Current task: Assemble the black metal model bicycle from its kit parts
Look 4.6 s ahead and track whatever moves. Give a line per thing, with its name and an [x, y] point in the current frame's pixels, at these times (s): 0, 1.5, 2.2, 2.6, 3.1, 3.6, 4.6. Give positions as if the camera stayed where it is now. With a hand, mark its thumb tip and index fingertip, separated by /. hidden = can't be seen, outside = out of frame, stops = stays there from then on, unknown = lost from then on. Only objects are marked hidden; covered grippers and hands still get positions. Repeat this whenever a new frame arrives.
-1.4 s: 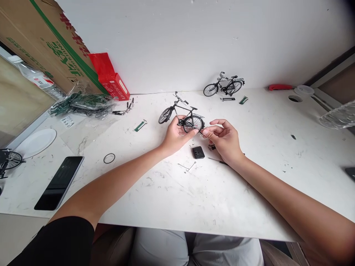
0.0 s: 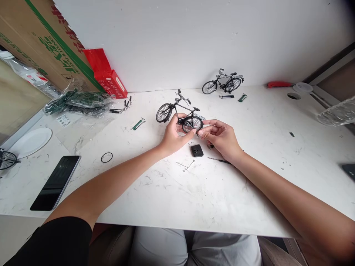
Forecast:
right hand: [198, 132]/[201, 124] [198, 133]/[201, 128] [197, 130]/[202, 129] [198, 133]/[206, 121] [201, 130]/[209, 119] [201, 130]/[209, 119] [199, 131]/[200, 126]

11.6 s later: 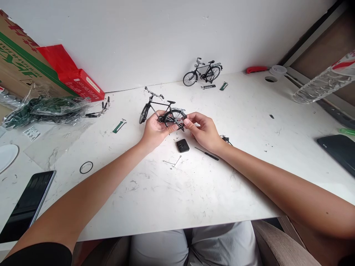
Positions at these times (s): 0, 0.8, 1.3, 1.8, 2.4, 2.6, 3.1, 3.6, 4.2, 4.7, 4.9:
black model bicycle: [163, 111] [165, 113] [160, 110] [157, 110] [158, 110] [158, 111] [158, 111] [151, 109] [160, 112] stops
thin metal wire stay: [177, 160] [177, 160] [177, 160] [177, 160] [178, 164] [179, 165] [179, 168] stops
left hand: [179, 126]/[167, 116] [180, 126]/[169, 117] [178, 122]/[166, 115] [176, 119]/[164, 113] [177, 120]/[165, 114] [178, 121]/[165, 115] [178, 121]/[165, 115] [171, 117]/[158, 112] [177, 122]/[166, 115] [176, 126]/[169, 117] [176, 126]/[170, 118]
right hand: [183, 120]/[184, 123] [183, 121]/[185, 124] [186, 118]/[187, 108] [188, 119]/[184, 121] [171, 170]/[172, 170] [169, 173]/[171, 172] [170, 160]/[171, 166] [189, 118]/[189, 123] [184, 124]/[183, 122] [182, 128]/[183, 128] [182, 129]/[183, 128]

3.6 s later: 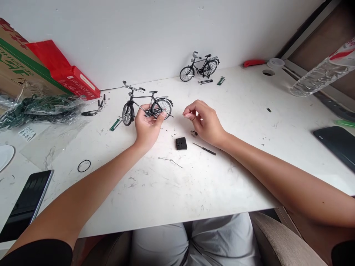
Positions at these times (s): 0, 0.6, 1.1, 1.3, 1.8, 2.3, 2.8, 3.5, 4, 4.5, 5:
black model bicycle: [147, 106] [156, 108] [158, 110] [157, 111] [159, 112] [159, 112] [159, 112] [159, 113] [160, 112] stops
left hand: [168, 113]/[155, 109] [174, 118]/[163, 111] [173, 122]/[166, 114] [173, 122]/[167, 114] stops
right hand: [186, 113]/[186, 118] [181, 120]/[180, 117] [179, 124]/[180, 123] [179, 124]/[180, 124] [179, 125]/[180, 125] [180, 125]/[179, 124] [179, 124]/[179, 121] [177, 125]/[181, 120] [179, 122]/[182, 118] [183, 120]/[182, 120] [182, 120]/[180, 120]

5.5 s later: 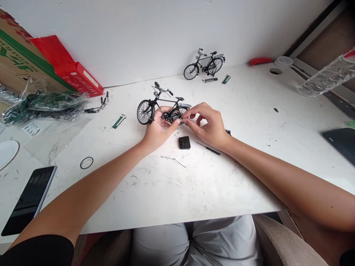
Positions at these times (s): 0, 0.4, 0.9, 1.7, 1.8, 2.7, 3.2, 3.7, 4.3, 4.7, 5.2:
small black screwdriver: [209, 148] [209, 148] [209, 148] [200, 124] [196, 119] [194, 115] [191, 116] [186, 119] [189, 120] [191, 119] [188, 121]
right hand: [185, 120]/[184, 119] [185, 119]/[184, 119] [193, 130]/[204, 127] [197, 132]/[205, 128] [194, 124]/[200, 122] [192, 115]/[188, 116] [191, 118]/[187, 119] [188, 123]/[186, 123] [185, 119]/[201, 127] [187, 120]/[191, 119] [188, 121]/[190, 122]

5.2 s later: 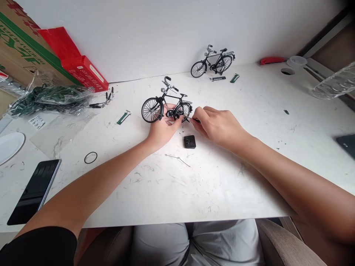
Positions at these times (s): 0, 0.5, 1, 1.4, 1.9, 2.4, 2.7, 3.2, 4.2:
right hand: [195, 119]/[196, 121] [191, 119]/[198, 122] [194, 122]/[196, 122] [194, 121]/[197, 124] [192, 121]/[200, 128] [193, 119]/[200, 128] [193, 117]/[197, 125] [192, 119]/[195, 124] [190, 122]/[193, 126]

